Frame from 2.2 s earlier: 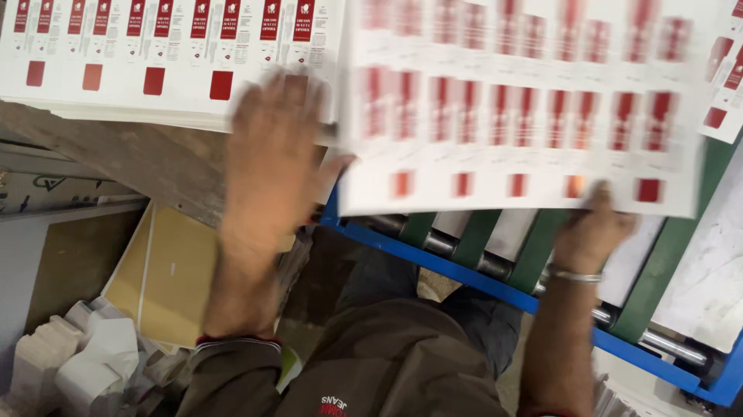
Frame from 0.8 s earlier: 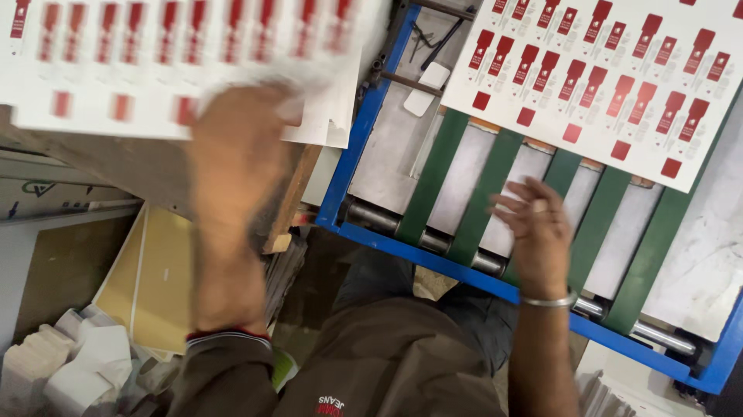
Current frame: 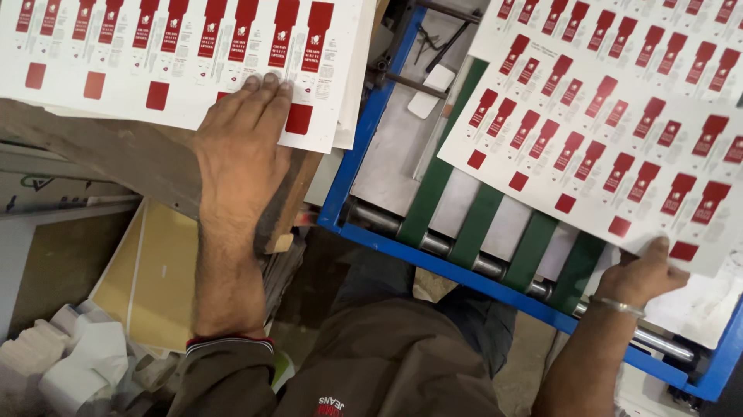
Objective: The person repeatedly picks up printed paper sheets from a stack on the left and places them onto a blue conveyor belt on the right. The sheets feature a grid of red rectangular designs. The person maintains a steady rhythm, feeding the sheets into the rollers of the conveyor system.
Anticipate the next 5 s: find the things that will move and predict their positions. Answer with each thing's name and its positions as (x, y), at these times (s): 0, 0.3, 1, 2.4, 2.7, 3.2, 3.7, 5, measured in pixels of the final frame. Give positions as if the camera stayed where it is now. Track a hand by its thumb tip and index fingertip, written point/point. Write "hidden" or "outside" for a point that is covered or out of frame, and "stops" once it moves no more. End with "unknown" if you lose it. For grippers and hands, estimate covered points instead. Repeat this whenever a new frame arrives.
white sheet with red print: (604, 145) (587, 141) (623, 26) (623, 26) (623, 26) hidden hidden hidden
white sheet with red print: (168, 41) (170, 43) (167, 38) (586, 151) (583, 131) (607, 102) (647, 42) (647, 42)
white sheet with red print: hidden hidden hidden (172, 38) (171, 43) (173, 38) (179, 29) (611, 113)
left hand: (281, 131)/(282, 86) (282, 135)/(281, 88) (256, 104)/(268, 75) (293, 122)/(273, 86) (295, 129)/(272, 94) (282, 136)/(271, 97) (264, 123)/(265, 89) (301, 127)/(310, 83)
right hand: (663, 240)/(676, 251) (648, 230)/(666, 216) (602, 219)/(593, 213) (658, 243)/(666, 227) (653, 238)/(639, 226) (596, 182)/(645, 169) (594, 158)/(622, 144) (654, 206)/(673, 199)

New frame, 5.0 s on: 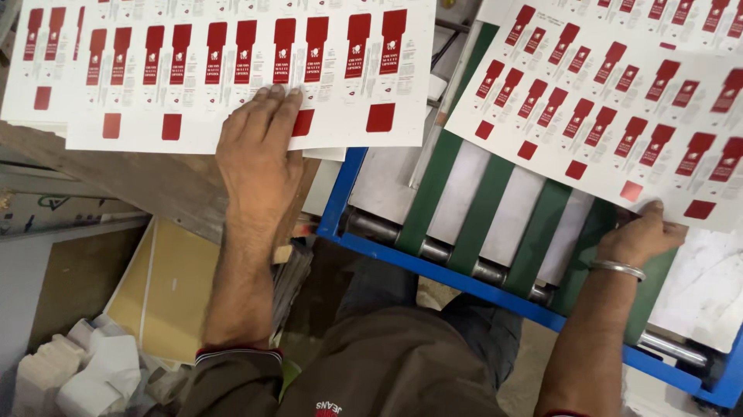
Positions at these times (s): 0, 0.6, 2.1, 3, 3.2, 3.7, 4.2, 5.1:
white sheet with red print: (606, 110) (601, 77) (733, 42) hidden hidden hidden hidden hidden
white sheet with red print: (246, 49) (247, 53) (525, 55) (592, 51) (606, 28) (606, 28) (606, 28) hidden
white sheet with red print: (41, 46) (41, 46) (41, 46) (169, 53) (164, 52) (359, 62) (587, 114) (594, 48)
white sheet with red print: hidden hidden hidden hidden hidden (87, 47) (172, 53) (168, 64)
left hand: (288, 140)/(294, 96) (292, 140)/(293, 94) (407, 199)/(390, 143) (293, 156)/(279, 116) (271, 154)/(261, 114) (441, 230)/(438, 169) (288, 148)/(291, 122) (268, 150)/(265, 113)
right hand: (654, 203)/(674, 195) (665, 166)/(664, 150) (557, 161)/(571, 140) (635, 146)/(625, 136) (613, 162)/(595, 160) (482, 185)/(493, 156) (660, 204)/(676, 191) (635, 179)/(632, 170)

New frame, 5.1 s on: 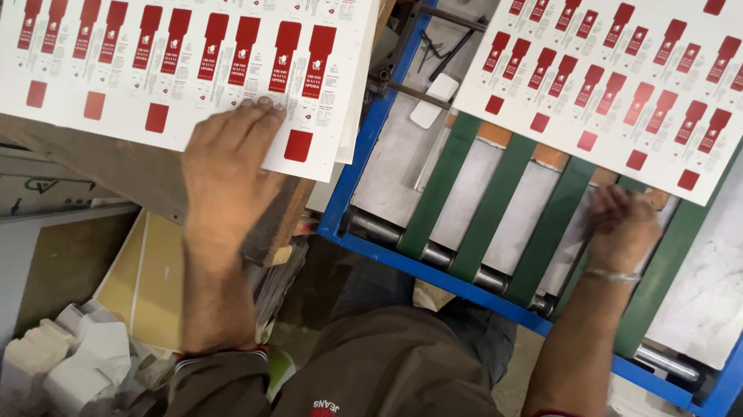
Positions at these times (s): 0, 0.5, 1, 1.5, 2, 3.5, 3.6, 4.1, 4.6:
white sheet with red print: (174, 56) (344, 66) (604, 143) (604, 126) (644, 23) (644, 23) (644, 23) hidden hidden
white sheet with red print: hidden (80, 32) (165, 35) (171, 43) (165, 44) (611, 144) (607, 142) (617, 93) (660, 35)
left hand: (276, 150)/(275, 111) (451, 244)/(458, 185) (299, 137)/(277, 92) (297, 138)/(283, 103) (287, 144)/(271, 102) (297, 136)/(276, 86) (289, 134)/(280, 96) (282, 137)/(279, 106) (217, 120)/(224, 82)
right hand: (642, 192)/(639, 182) (486, 195)/(493, 160) (670, 239)/(681, 231) (669, 222)/(666, 203) (637, 202)/(669, 192) (665, 234)/(678, 227) (652, 238)/(667, 225) (673, 181)/(673, 163) (610, 206)/(607, 198)

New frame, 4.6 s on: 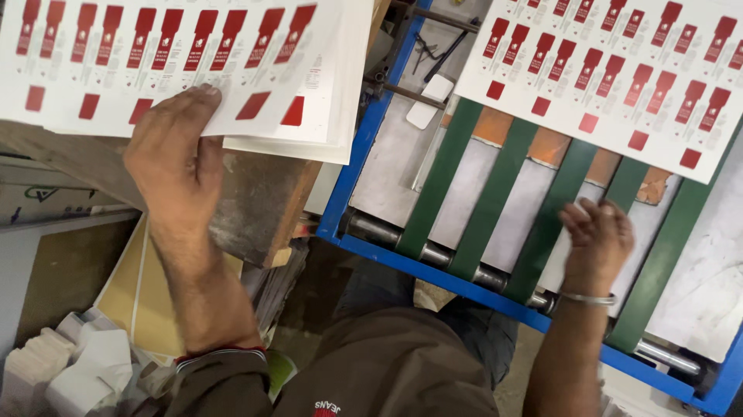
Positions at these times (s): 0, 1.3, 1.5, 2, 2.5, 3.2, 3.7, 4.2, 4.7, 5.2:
white sheet with red print: (163, 41) (596, 132) (608, 107) (653, 73) (653, 73) (653, 73) (653, 73) hidden hidden hidden
white sheet with red print: hidden (173, 46) (175, 45) (169, 36) (377, 80) (602, 137) (603, 101) (643, 16) stops
white sheet with red print: hidden hidden hidden hidden (92, 29) (173, 45) (172, 46) (276, 73) (240, 61) (205, 42)
white sheet with red print: hidden hidden hidden hidden hidden hidden hidden hidden (476, 101) (599, 146)
left hand: (213, 124)/(220, 86) (283, 144)/(273, 113) (284, 146)/(272, 112) (230, 126)/(234, 94) (428, 250)/(429, 195) (290, 141)/(274, 108) (288, 152)/(277, 113) (397, 199)/(391, 174) (290, 145)/(304, 110) (302, 119)/(291, 84)
right hand: (609, 205)/(606, 198) (639, 210)/(638, 195) (643, 190)/(648, 174) (622, 208)/(611, 205) (498, 195)/(503, 167) (648, 232)/(664, 216) (657, 201)/(651, 188) (453, 246)/(453, 195) (571, 179)/(581, 160) (645, 239)/(658, 231)

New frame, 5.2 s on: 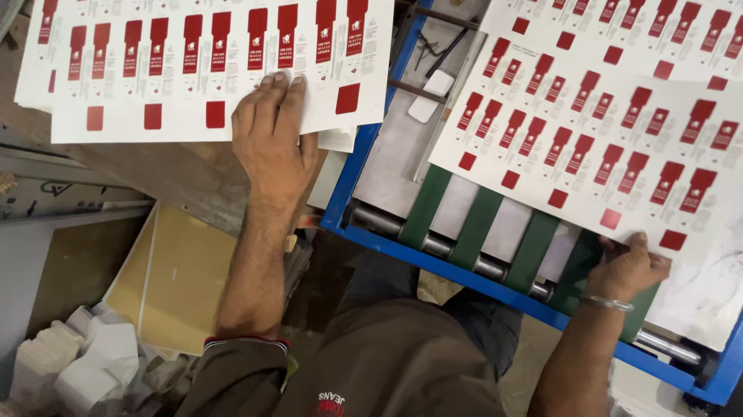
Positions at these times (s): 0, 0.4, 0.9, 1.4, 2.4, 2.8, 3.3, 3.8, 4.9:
white sheet with red print: (218, 41) (217, 42) (343, 88) (585, 146) (493, 216) (493, 216) (493, 216) (493, 216) hidden
white sheet with red print: (592, 141) (587, 122) (557, 34) (557, 34) (557, 34) hidden hidden hidden hidden
white sheet with red print: (37, 46) (37, 46) (37, 46) (176, 43) (183, 70) (384, 124) (577, 195) (557, 189) outside
white sheet with red print: hidden hidden hidden hidden hidden (103, 89) (182, 66) (143, 78) (178, 40)
left hand: (308, 115)/(298, 82) (309, 121)/(298, 86) (432, 211)/(439, 167) (315, 128)/(294, 82) (263, 117)/(255, 80) (444, 240)/(441, 188) (296, 113)/(287, 83) (293, 116)/(261, 89) (269, 128)/(253, 99)
right hand: (642, 233)/(654, 226) (643, 210)/(635, 198) (477, 220)/(482, 179) (648, 232)/(662, 226) (600, 252)/(598, 241) (513, 209)/(520, 182) (626, 269)/(642, 258) (614, 266)/(624, 250) (580, 284)/(580, 279)

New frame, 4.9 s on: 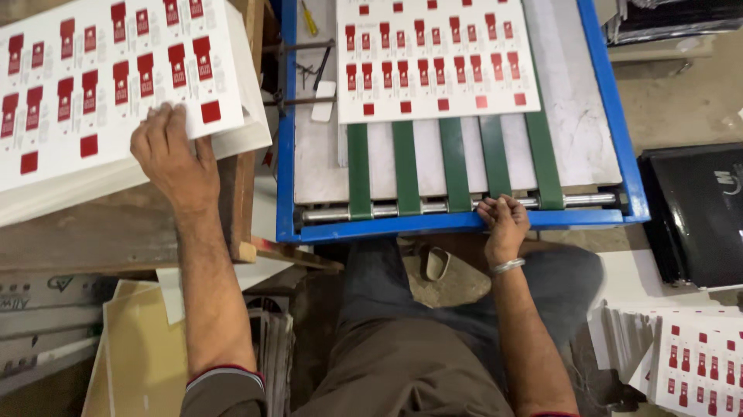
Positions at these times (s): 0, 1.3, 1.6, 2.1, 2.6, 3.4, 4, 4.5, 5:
white sheet with red print: (110, 72) (468, 64) (453, 70) (444, 61) outside outside outside outside hidden
white sheet with red print: hidden (102, 42) (109, 48) (107, 52) (209, 67) (461, 105) (450, 87) (440, 42) (440, 42)
white sheet with red print: hidden hidden hidden hidden (9, 64) (103, 53) (106, 59) (172, 49) (409, 59)
left hand: (200, 132)/(180, 108) (226, 118)/(186, 81) (209, 133)/(197, 108) (212, 136)/(201, 114) (302, 155)/(296, 130) (219, 128)/(205, 105) (227, 147)/(208, 112) (260, 131)/(256, 93) (264, 142)/(230, 99)
right hand: (502, 196)/(501, 194) (516, 121)/(523, 103) (512, 124)/(518, 113) (510, 122)/(500, 125) (400, 153)/(386, 140) (520, 147)/(525, 135) (520, 135)/(512, 140) (419, 144)/(410, 134) (496, 129)/(503, 117)

